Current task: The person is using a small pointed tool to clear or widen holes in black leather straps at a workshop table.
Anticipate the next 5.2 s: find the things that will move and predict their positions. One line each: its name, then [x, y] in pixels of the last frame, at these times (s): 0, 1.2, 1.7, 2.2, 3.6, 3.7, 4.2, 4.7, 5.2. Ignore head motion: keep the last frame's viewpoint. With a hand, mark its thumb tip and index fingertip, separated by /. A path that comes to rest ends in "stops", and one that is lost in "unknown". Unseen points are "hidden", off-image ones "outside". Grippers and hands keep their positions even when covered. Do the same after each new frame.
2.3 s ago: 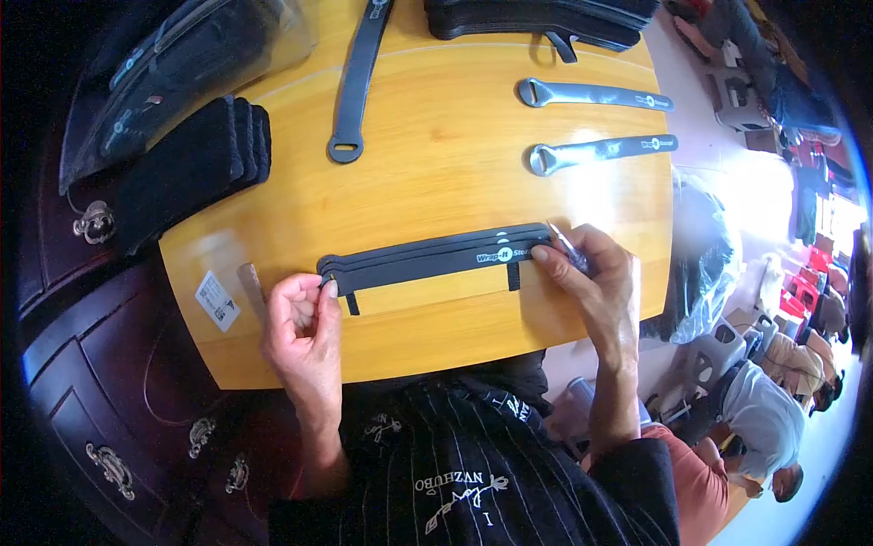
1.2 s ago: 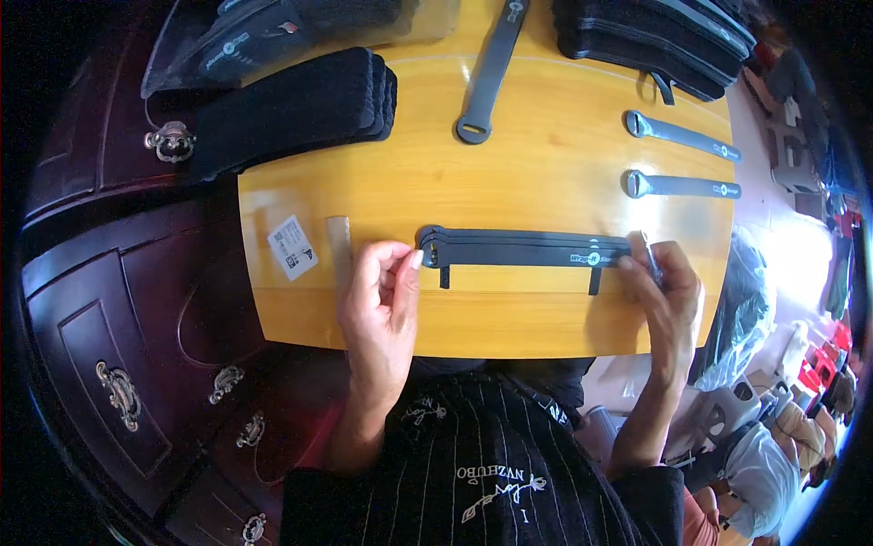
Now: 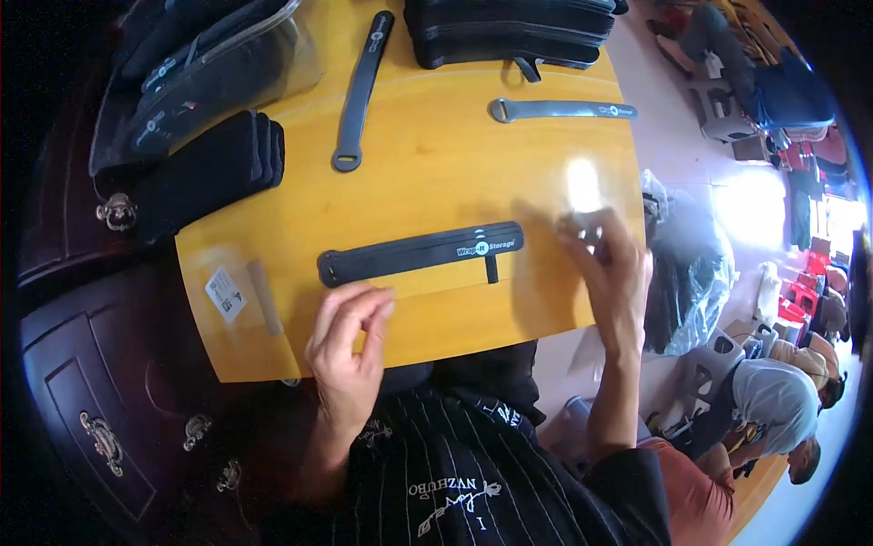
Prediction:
small pointed tool with purple handle: [584, 232] [574, 267] [571, 257] [569, 256] [549, 253] [547, 251] [550, 233] [485, 247] [574, 133]
black strap with logo: hidden [439, 281] [432, 276] [431, 272] [430, 268] stops
left hand: [385, 306]/[386, 286] [343, 299]/[335, 287] [340, 288]/[327, 281] [343, 286]/[328, 280] [329, 283]/[316, 288] [333, 288]/[318, 290] [337, 287]/[331, 281] [402, 278]/[399, 268] [403, 277]/[399, 266]
right hand: [570, 241]/[578, 230] [543, 281]/[559, 282] [538, 270]/[553, 274] [536, 264]/[552, 270] [523, 253]/[542, 266] [524, 251]/[542, 260] [526, 242]/[536, 242] [474, 255]/[498, 249] [560, 136]/[569, 124]

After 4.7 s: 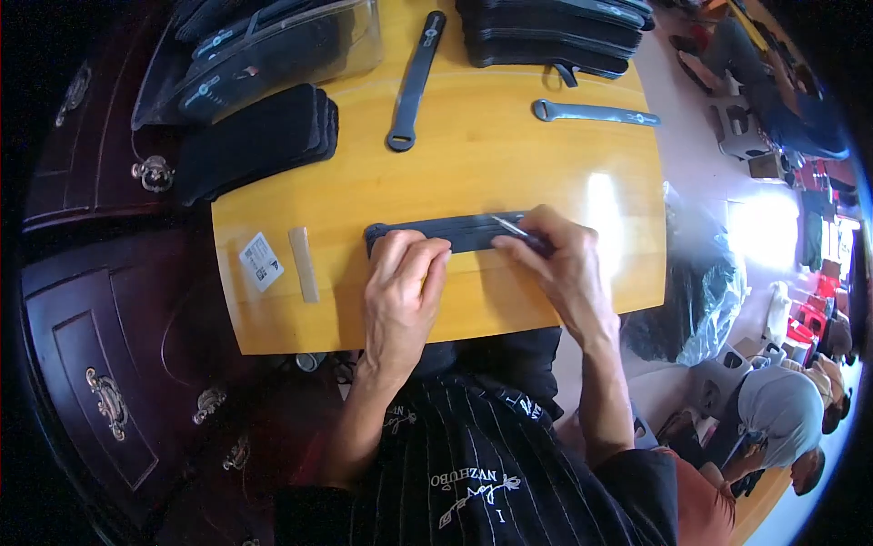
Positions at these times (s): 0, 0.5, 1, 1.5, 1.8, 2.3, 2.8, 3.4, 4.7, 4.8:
small pointed tool with purple handle: [520, 233] [602, 134] [612, 186] [548, 292] [591, 281] [602, 264] [603, 251] [602, 252] [576, 245] [577, 244]
black strap with logo: [597, 113] [597, 113] [598, 180] [478, 302] [472, 293] [469, 266] [468, 259] [468, 258] [468, 251] [468, 251]
left hand: [441, 257]/[439, 247] [440, 258]/[438, 246] [449, 266]/[449, 251] [406, 317]/[405, 303] [379, 309]/[379, 294] [374, 276]/[369, 262] [378, 269]/[368, 262] [380, 269]/[368, 263] [370, 267]/[358, 264] [371, 267]/[361, 264]
right hand: [509, 240]/[530, 237] [590, 136]/[598, 126] [599, 195]/[606, 185] [541, 304]/[553, 292] [563, 291]/[573, 287] [569, 275]/[580, 280] [570, 262]/[582, 267] [568, 255]/[579, 263] [552, 243]/[565, 256] [553, 241]/[565, 250]

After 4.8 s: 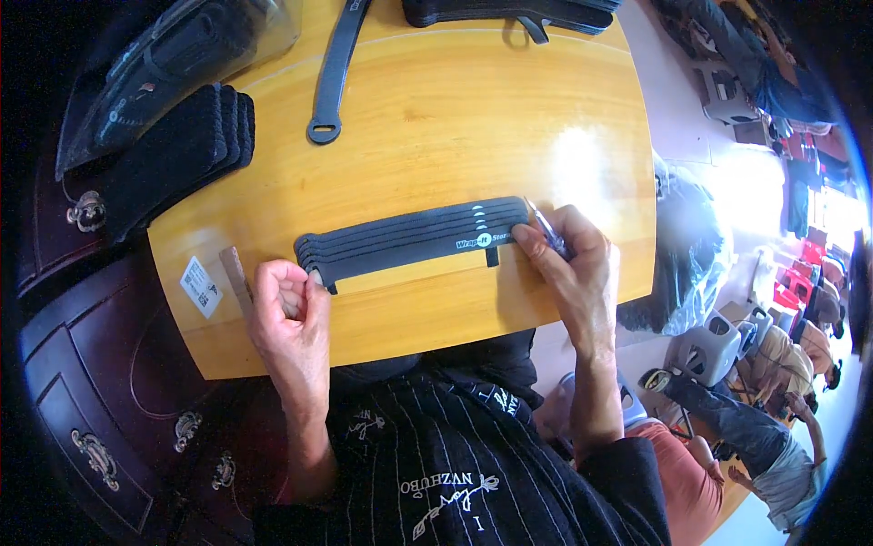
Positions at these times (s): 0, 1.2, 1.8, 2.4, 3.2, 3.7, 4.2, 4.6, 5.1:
small pointed tool with purple handle: [550, 232] [480, 208] [503, 193] [531, 301] [491, 427] [463, 443] [512, 404] [502, 388] [485, 403]
black strap with logo: [417, 253] [394, 247] [421, 244] stops
thin stack of black straps: [337, 61] [337, 61] [339, 43] [371, 149] [408, 520] [347, 516] [367, 502] [351, 459] [339, 449]
left hand: [314, 277]/[301, 278] [332, 259]/[327, 263] [330, 86]/[292, 94] [382, 235]/[362, 217] [425, 457]/[430, 411] [394, 439]/[402, 414] [439, 443]/[420, 413] [451, 417]/[429, 380] [427, 409]/[397, 370]
right hand: [521, 231]/[536, 239] [450, 231]/[469, 237] [485, 204]/[491, 218] [504, 306]/[514, 300] [476, 439]/[503, 414] [456, 452]/[483, 433] [495, 427]/[458, 440] [482, 410]/[487, 393] [448, 439]/[475, 385]

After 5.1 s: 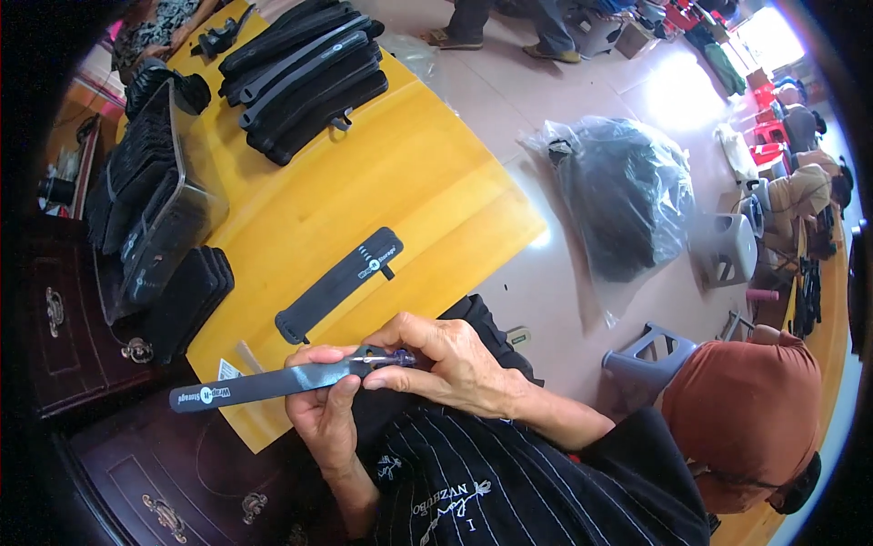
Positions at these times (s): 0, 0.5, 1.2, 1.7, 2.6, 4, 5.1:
small pointed tool with purple handle: [393, 359] [407, 337] [375, 356] [366, 354] [353, 329] [357, 301] hidden
thin stack of black straps: [277, 384] [283, 391] [269, 386] [279, 393] [350, 410] [267, 363] [389, 148]
left hand: [356, 376]/[327, 354] [374, 372]/[345, 349] [329, 358]/[311, 335] [336, 360]/[318, 333] [348, 353]/[333, 338] [346, 336]/[329, 313] [383, 264]/[393, 258]
right hand: [373, 391]/[382, 349] [383, 367]/[388, 354] [392, 368]/[381, 347] [390, 367]/[371, 342] [383, 344]/[358, 318] [391, 318]/[355, 289] [457, 293]/[423, 259]

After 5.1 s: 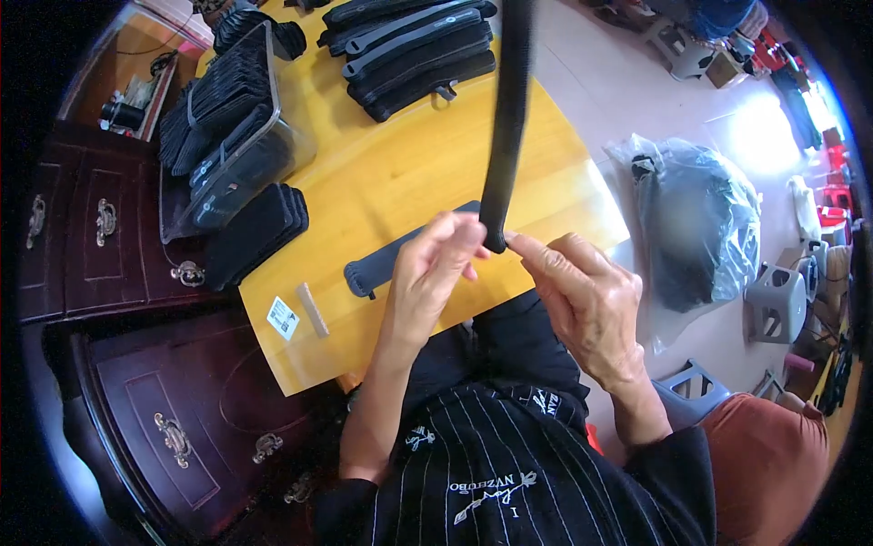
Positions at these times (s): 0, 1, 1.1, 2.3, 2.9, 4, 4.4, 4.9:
small pointed tool with purple handle: hidden [523, 248] [529, 253] [486, 224] [538, 248] [529, 129] [461, 132] [444, 126]
thin stack of black straps: [509, 123] [393, 249] [393, 249] [477, 258] [501, 297] [376, 222] [359, 233] [349, 258]
black strap with logo: hidden hidden hidden [409, 199] [440, 200] [516, 143] [530, 133] [509, 108]
left hand: [479, 232]/[487, 230] [473, 250]/[482, 230] [473, 252]/[485, 231] [474, 263]/[482, 277] [488, 289]/[500, 299] [440, 335]/[423, 329] [391, 312]/[390, 270] [384, 301]/[395, 265]
right hand: [543, 278]/[521, 237] [531, 265]/[523, 225] [532, 264]/[523, 225] [511, 248]/[498, 218] [501, 272]/[499, 276] [537, 140]/[543, 134] [469, 137]/[478, 136] [456, 131]/[460, 131]

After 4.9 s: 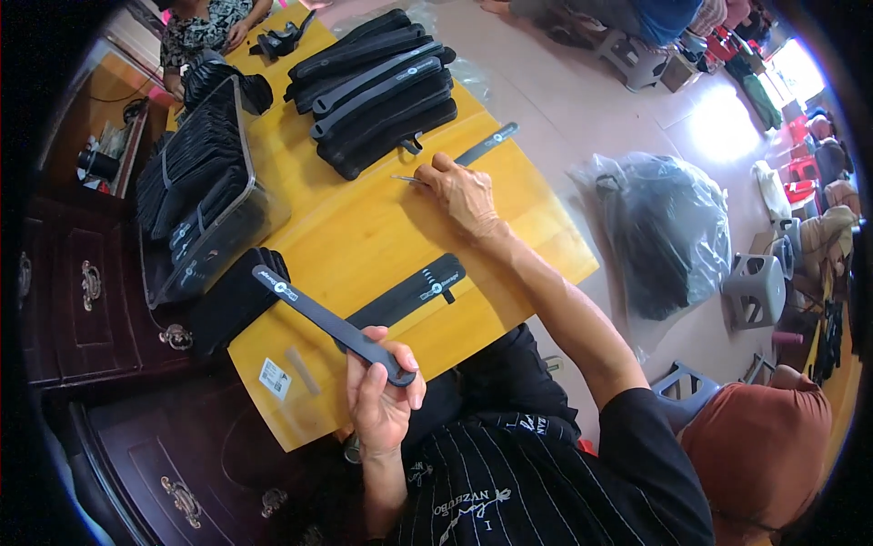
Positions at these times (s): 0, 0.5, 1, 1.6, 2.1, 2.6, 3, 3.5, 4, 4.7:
small pointed tool with purple handle: [409, 180] [436, 196] [402, 371] [399, 383] [396, 382] [386, 383] [394, 359] [385, 351] [376, 397] [402, 381]
thin stack of black straps: [334, 325] [304, 364] [305, 401] [305, 403] [314, 428] [366, 467] [416, 438] [428, 434] [308, 472] [309, 403]
left hand: [372, 363]/[378, 327] [347, 374]/[353, 340] [361, 380]/[344, 345] [356, 389]/[342, 357] [366, 388]/[342, 366] [379, 402]/[363, 396] [389, 391]/[385, 385] [395, 391]/[393, 383] [373, 438]/[364, 428] [412, 388]/[409, 371]
right hand: [421, 184]/[425, 183] [447, 209]/[449, 199] [430, 381]/[413, 362] [421, 394]/[407, 374] [419, 391]/[406, 374] [417, 387]/[399, 372] [413, 371]/[403, 356] [401, 362]/[392, 347] [419, 402]/[380, 388] [439, 399]/[413, 373]

